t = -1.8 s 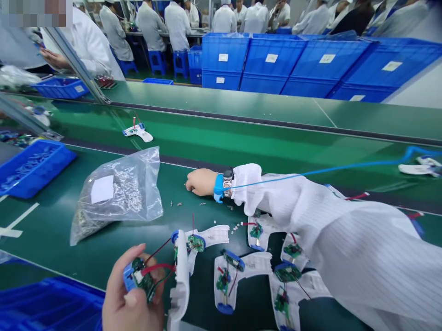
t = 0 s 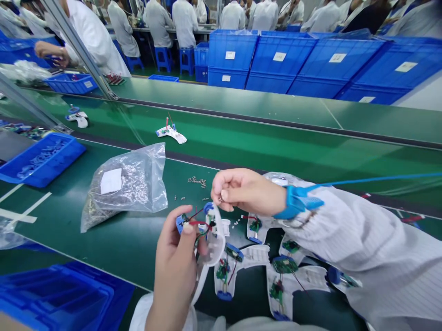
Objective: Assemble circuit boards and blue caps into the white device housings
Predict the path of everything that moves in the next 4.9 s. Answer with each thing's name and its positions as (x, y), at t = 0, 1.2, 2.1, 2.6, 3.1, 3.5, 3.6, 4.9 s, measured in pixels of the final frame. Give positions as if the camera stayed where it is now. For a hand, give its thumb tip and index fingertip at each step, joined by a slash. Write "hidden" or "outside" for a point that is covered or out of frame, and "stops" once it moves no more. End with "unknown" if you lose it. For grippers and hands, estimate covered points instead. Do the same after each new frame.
white device housing with circuit board and blue cap: (211, 241) (373, 252) (333, 215) (319, 210) (301, 209) (321, 206) (328, 204) outside
white device housing with circuit board and blue cap: (171, 132) (171, 132) (171, 132) (171, 132) (171, 132) (171, 132) (171, 132) (229, 139)
left hand: (189, 216)/(187, 209) (282, 196)/(268, 189) (350, 267)/(327, 262) (339, 258)/(317, 256) (320, 250)/(312, 242) (327, 235)/(300, 243) (313, 218)/(288, 230) (252, 144)/(246, 144)
right hand: (217, 196)/(220, 193) (384, 237)/(372, 228) (366, 268)/(384, 250) (336, 262)/(346, 267) (329, 245)/(339, 263) (351, 234)/(359, 250) (358, 230)/(368, 247) (365, 212)/(371, 220)

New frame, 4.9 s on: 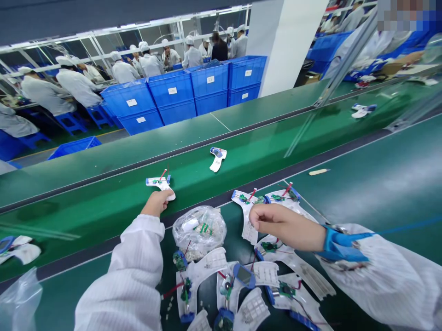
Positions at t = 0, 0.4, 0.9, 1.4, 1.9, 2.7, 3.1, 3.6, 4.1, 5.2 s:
white device housing with circuit board and blue cap: (162, 185) (174, 183) (186, 268) hidden (170, 317) (142, 305) (170, 293) outside (178, 303) hidden
left hand: (173, 187)/(171, 188) (181, 202)/(183, 200) (217, 324)/(216, 253) outside/(210, 267) outside/(205, 270) (188, 285)/(190, 283) (199, 300)/(201, 306) outside (212, 309)/(214, 303) outside
right hand: (255, 225)/(260, 231) (236, 218)/(240, 228) (223, 276)/(227, 302) (237, 307)/outside (240, 238)/(253, 245) outside (203, 211)/(205, 225) (183, 224)/(168, 251) (181, 228)/(183, 235) (189, 283)/(196, 300)

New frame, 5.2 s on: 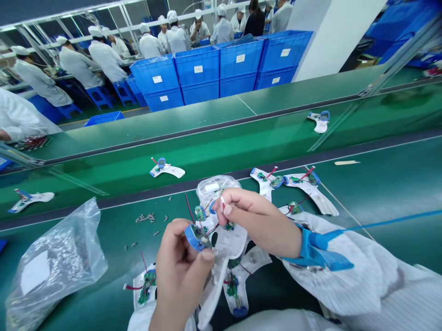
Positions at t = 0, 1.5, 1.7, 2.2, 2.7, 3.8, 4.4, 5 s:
white device housing with circuit board and blue cap: (224, 246) (233, 272) (233, 268) (253, 138) (291, 120) stops
white device housing with circuit board and blue cap: (166, 169) (166, 169) (166, 169) (166, 169) (166, 169) (166, 169) (166, 169) (251, 147)
left hand: (211, 241)/(199, 237) (228, 255)/(209, 227) (229, 250)/(208, 225) (171, 204)/(193, 190) (170, 197)/(205, 187) (235, 220)/(232, 231) (244, 241)/(249, 254) (282, 154)/(276, 150)
right hand: (220, 209)/(224, 220) (231, 242)/(249, 263) (233, 240)/(246, 261) (254, 135)/(251, 138) (215, 212)/(211, 216) (235, 219)/(231, 229) (253, 236)/(250, 246) (339, 167)/(335, 172)

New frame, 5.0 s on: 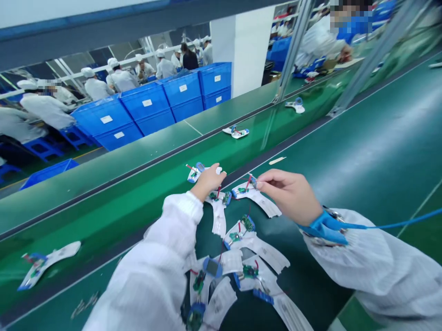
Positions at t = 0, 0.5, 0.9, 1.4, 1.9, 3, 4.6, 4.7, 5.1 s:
white device housing with circuit board and blue cap: (199, 173) (195, 174) (200, 174) (195, 180) (187, 190) (181, 197) (199, 238) (201, 220) (195, 227)
left hand: (225, 173)/(221, 170) (194, 188)/(192, 183) (196, 185)/(193, 181) (192, 209)/(180, 218) (185, 228)/(174, 238) (183, 238)/(173, 242) (184, 272)/(169, 234) unknown
right hand: (255, 183)/(256, 188) (248, 187)/(250, 192) (223, 183)/(225, 187) (201, 203)/(198, 212) (197, 217)/(195, 228) (188, 232)/(196, 233) (200, 200)/(170, 197) (199, 210)/(180, 185) (186, 221)/(183, 189)

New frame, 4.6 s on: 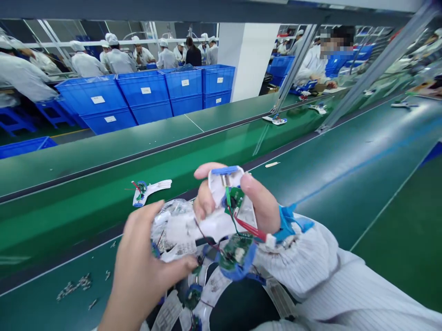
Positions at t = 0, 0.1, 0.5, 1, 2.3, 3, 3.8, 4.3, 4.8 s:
white device housing with circuit board and blue cap: (218, 216) (219, 202) (199, 215) (170, 257) (118, 301) (117, 311) (141, 282) (177, 154) (177, 154)
white device housing with circuit board and blue cap: (151, 190) (151, 190) (151, 190) (151, 190) (151, 190) (151, 190) (151, 190) (217, 161) (207, 164)
right hand: (239, 175)/(200, 175) (238, 183)/(208, 166) (212, 198)/(202, 173) (182, 248)/(189, 252) (163, 259)/(174, 279) (170, 268)/(194, 284) (174, 258)/(191, 272) (214, 155)/(215, 152) (223, 164)/(221, 156)

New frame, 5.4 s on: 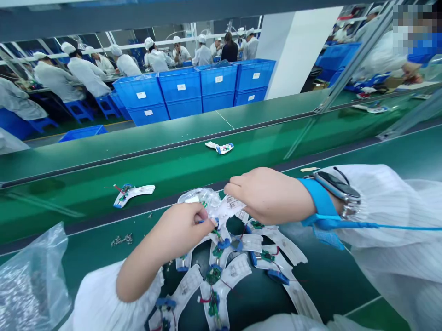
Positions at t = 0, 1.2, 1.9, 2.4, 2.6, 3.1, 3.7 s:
white device housing with circuit board and blue cap: (222, 210) (188, 244) (182, 234) (201, 228) (201, 229) (200, 225) (193, 227)
left hand: (213, 220)/(208, 227) (189, 243)/(178, 229) (178, 226)/(175, 227) (197, 237)/(191, 221) (192, 231)/(191, 224) (197, 231)/(190, 221) (198, 238)/(192, 218)
right hand: (246, 202)/(238, 198) (189, 226)/(196, 234) (199, 230)/(197, 238) (214, 207)/(212, 219) (210, 211)/(206, 217) (212, 214)/(207, 225) (204, 220)/(205, 236)

